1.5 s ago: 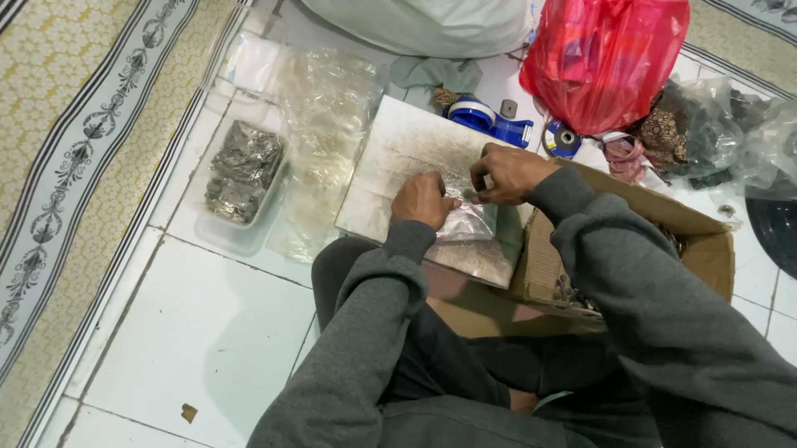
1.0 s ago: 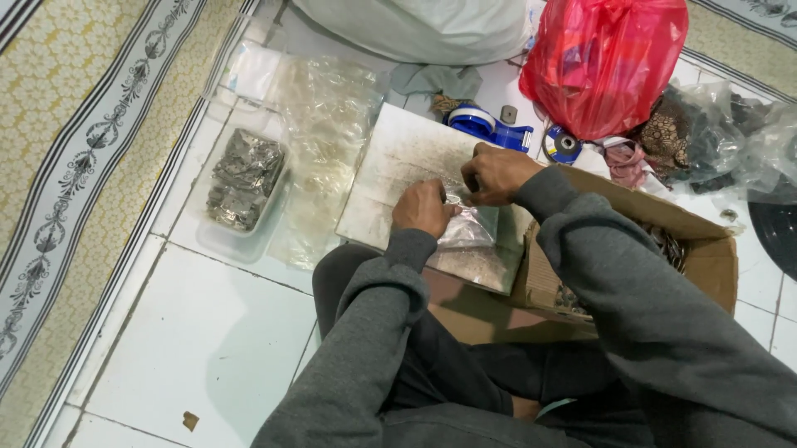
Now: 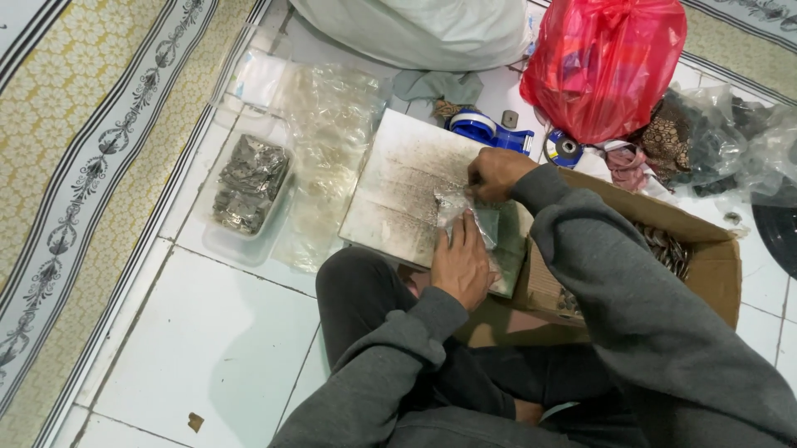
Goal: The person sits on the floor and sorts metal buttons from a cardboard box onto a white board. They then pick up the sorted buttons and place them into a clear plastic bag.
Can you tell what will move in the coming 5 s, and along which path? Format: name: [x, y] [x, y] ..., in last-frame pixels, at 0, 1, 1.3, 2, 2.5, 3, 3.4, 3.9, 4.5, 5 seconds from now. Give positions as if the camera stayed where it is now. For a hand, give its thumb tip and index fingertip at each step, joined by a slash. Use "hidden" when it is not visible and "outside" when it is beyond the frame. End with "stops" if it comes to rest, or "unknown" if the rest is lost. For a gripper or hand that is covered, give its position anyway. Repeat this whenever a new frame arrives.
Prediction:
small clear plastic bag of metal parts: [464, 215] [465, 216] [464, 217] [466, 221] [471, 225] [485, 235] [494, 238] [486, 238] [420, 205] [251, 204]
left hand: [498, 274]/[475, 226] [501, 277]/[474, 226] [502, 278]/[476, 227] [472, 254]/[463, 208] [456, 283]/[453, 204] [489, 260]/[478, 226] [492, 243]/[479, 234] [479, 253]/[460, 222] [415, 207]/[394, 194] [243, 214]/[229, 210]
right hand: [469, 192]/[472, 188] [473, 184]/[470, 178] [480, 202]/[470, 192] [458, 244]/[471, 193] [471, 249]/[476, 243] [503, 212]/[499, 211] [510, 231]/[510, 229] [493, 233]/[494, 232] [443, 185]/[441, 184] [273, 192]/[278, 180]

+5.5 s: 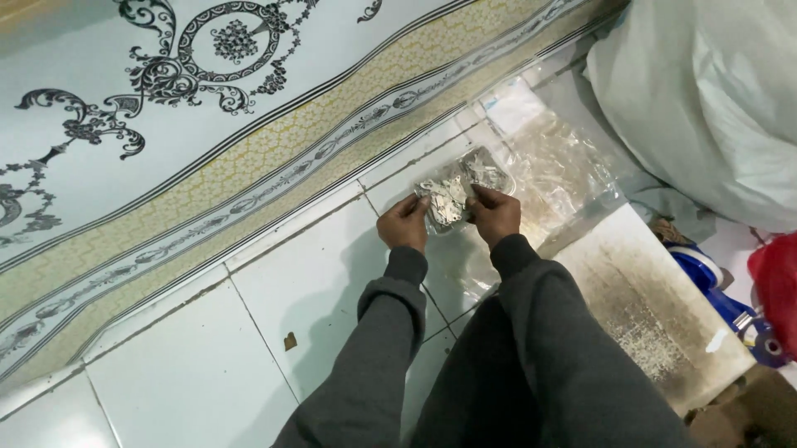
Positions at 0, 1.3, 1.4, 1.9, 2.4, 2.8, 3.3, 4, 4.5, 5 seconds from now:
left hand: [428, 200]/[417, 196] [442, 212]/[427, 186] [443, 214]/[428, 188] [441, 217]/[429, 190] [493, 228]/[475, 201] [670, 352]/[676, 335] [695, 447]/[690, 409] [746, 444]/[718, 420] [730, 433]/[758, 407] outside
right hand: [464, 199]/[470, 186] [446, 225]/[455, 192] [447, 233]/[457, 194] [457, 257]/[473, 226] [644, 400]/[663, 376] outside outside outside outside outside

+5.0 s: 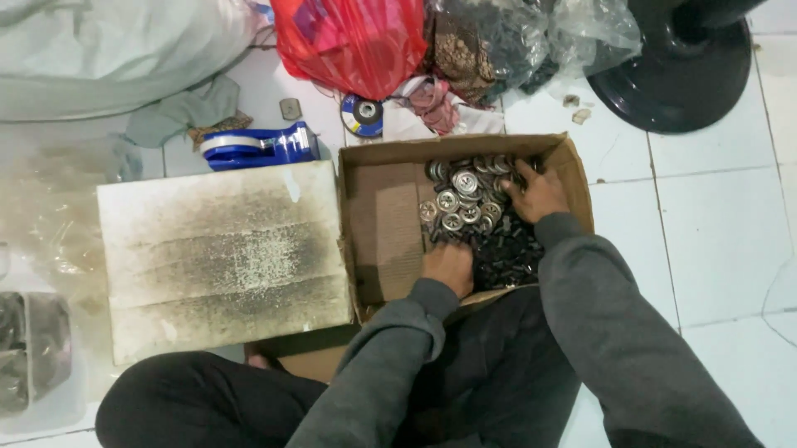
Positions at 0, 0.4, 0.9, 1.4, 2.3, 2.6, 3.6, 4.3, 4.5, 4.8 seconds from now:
handful of round metal buttons: hidden hidden hidden [519, 181] [508, 179] [493, 184] [311, 237] [261, 252] stops
left hand: [468, 274]/[461, 262] [492, 215]/[483, 205] [502, 200]/[492, 178] [514, 192]/[506, 169] [480, 171]/[478, 166] [472, 182]/[471, 171] [266, 250]/[263, 231] [212, 307]/[175, 244] [212, 314]/[171, 253] [224, 313]/[182, 248]
right hand: [504, 180]/[520, 161] [523, 172]/[530, 161] [525, 180]/[535, 167] [526, 176]/[531, 169] [531, 172]/[538, 167] [505, 180]/[503, 173] [289, 244]/[293, 235] [283, 272]/[252, 228] [262, 310]/[259, 232] [264, 296]/[253, 231]

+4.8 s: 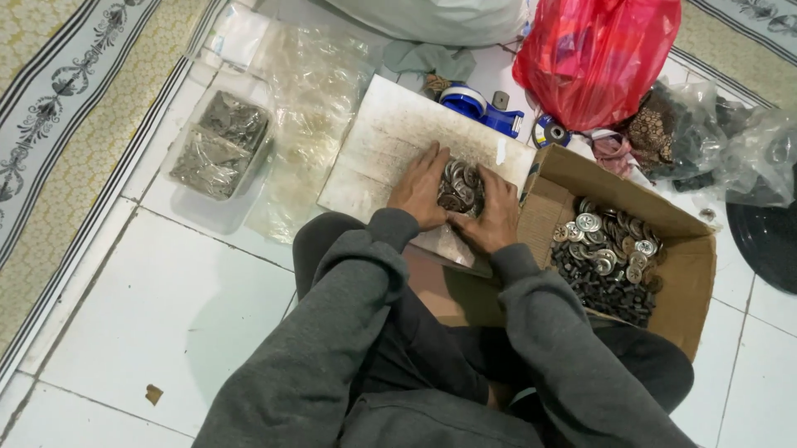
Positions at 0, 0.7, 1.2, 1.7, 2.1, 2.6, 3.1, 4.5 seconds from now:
left hand: [439, 211]/[446, 147] [469, 213]/[467, 146] [596, 240]/[603, 224] [634, 245]/[649, 222] [627, 237]/[640, 220] [625, 241]/[636, 226] [625, 229]/[634, 222] [623, 224]/[606, 220]
right hand: [447, 219]/[478, 167] [463, 213]/[482, 176] [608, 234]/[616, 220] [645, 251]/[657, 233] [645, 241]/[656, 234] [656, 243]/[652, 237] [659, 250]/[658, 237] [680, 242]/[670, 244]

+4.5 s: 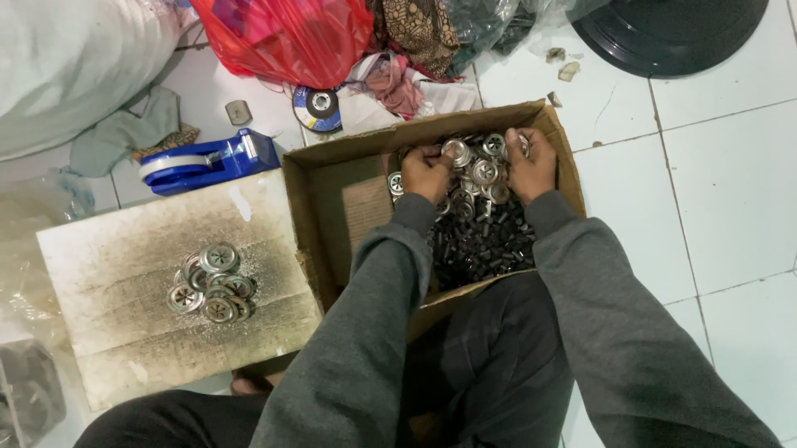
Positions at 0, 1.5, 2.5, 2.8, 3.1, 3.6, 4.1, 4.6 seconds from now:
handful of round metal buttons: [478, 159] [459, 174] [234, 253] [238, 265] [236, 263] [203, 280] [193, 286] [193, 286]
left hand: [451, 150]/[440, 151] [426, 179]/[438, 160] [155, 302]/[148, 274] [155, 299]/[138, 267] [149, 296]/[148, 265] [68, 311]/[101, 270] [173, 290]/[140, 255] [405, 202]/[396, 178]
right hand: [519, 131]/[515, 135] [480, 153]/[477, 157] [196, 305]/[172, 271] [196, 365]/[165, 283] [187, 324]/[150, 271] [133, 301]/[111, 292] [165, 298]/[142, 271] [453, 154]/[454, 141]

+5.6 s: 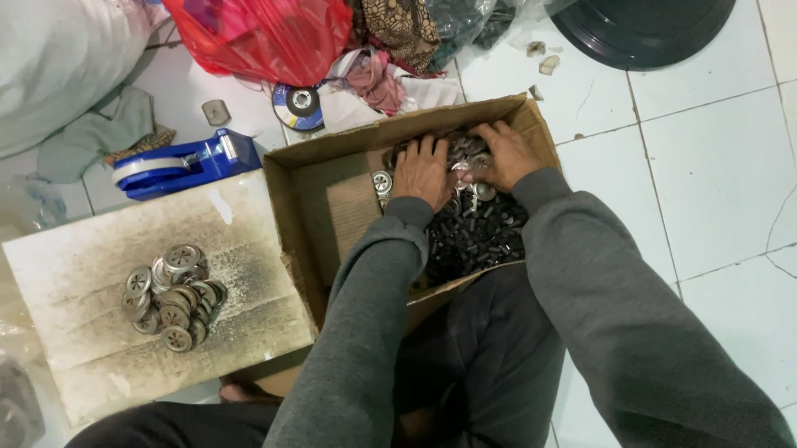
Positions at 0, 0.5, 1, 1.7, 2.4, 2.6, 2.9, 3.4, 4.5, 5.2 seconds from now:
handful of round metal buttons: hidden [468, 165] [465, 166] [449, 180] [359, 214] [292, 234] [206, 278] [156, 331] [140, 322] [124, 336]
left hand: [461, 175]/[445, 144] [434, 150]/[432, 141] [434, 147]/[430, 141] [421, 173]/[426, 165] [317, 203]/[335, 188] [248, 225]/[267, 208] [148, 273]/[166, 254] [127, 332]/[94, 293] [169, 331]/[104, 272] [155, 397]/[36, 298]
right hand: [463, 178]/[472, 131] [494, 147]/[496, 133] [487, 152]/[484, 148] [469, 166]/[463, 161] [363, 191]/[357, 180] [286, 220]/[284, 205] [204, 256]/[198, 242] [194, 346]/[153, 300] [149, 364]/[86, 298] [163, 335]/[129, 248]

